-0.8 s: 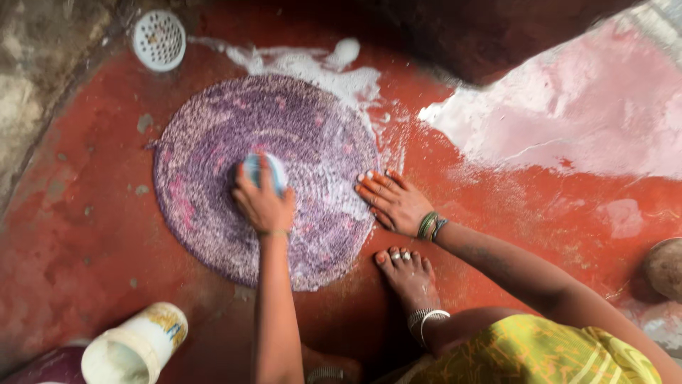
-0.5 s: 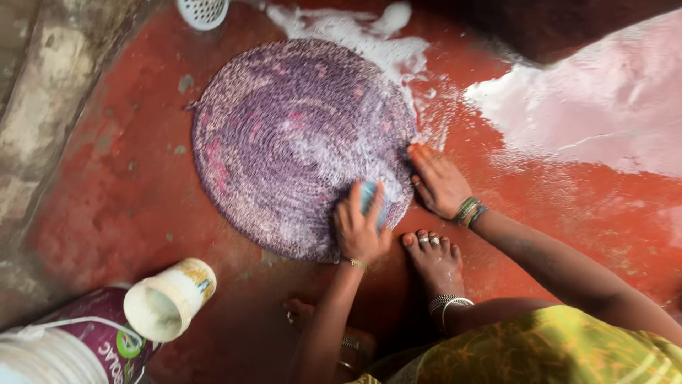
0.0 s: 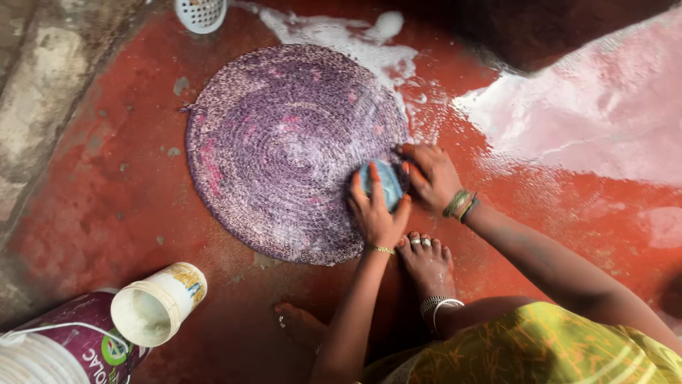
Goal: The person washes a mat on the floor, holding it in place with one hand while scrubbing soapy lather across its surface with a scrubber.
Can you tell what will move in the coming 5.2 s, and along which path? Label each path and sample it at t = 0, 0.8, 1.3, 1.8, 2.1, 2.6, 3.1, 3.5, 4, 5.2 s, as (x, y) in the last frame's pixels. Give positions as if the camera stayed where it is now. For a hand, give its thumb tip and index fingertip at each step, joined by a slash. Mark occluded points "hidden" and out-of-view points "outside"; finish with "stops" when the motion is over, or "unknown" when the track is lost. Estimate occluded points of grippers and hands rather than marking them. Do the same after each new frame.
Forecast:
blue scrub brush: (380, 185) (363, 164) (414, 93) (405, 106) (380, 201) (363, 203) (366, 215) (386, 144) (398, 140) (388, 230)
left hand: (405, 198)/(369, 165) (348, 192)/(322, 175) (342, 213)/(311, 197) (345, 212)/(316, 196) stops
right hand: (406, 173)/(403, 151) (370, 197)/(351, 157) (414, 127)/(404, 92) (406, 143)/(391, 112) (407, 211)/(398, 184) (372, 204)/(373, 190) (392, 207)/(360, 203) (398, 168)/(386, 139) (401, 165)/(385, 142) (411, 239)/(387, 225)

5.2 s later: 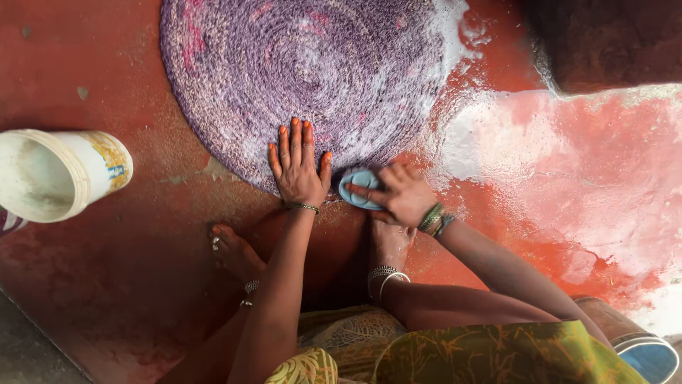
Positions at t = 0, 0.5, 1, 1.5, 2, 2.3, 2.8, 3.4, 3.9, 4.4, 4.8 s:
blue scrub brush: (362, 189) (377, 162) (377, 154) (412, 125) (407, 113) (386, 119) (369, 128) (402, 124) (386, 155) (371, 172) (369, 160)
right hand: (380, 206)/(364, 184) (392, 185)/(376, 160) (383, 169)/(381, 146) (407, 153)/(403, 121) (409, 132)/(417, 101) (398, 137)/(391, 109) (382, 150)/(385, 115) (402, 149)/(400, 120) (388, 171)/(383, 146) (387, 181)/(371, 162) (379, 184)/(375, 153)

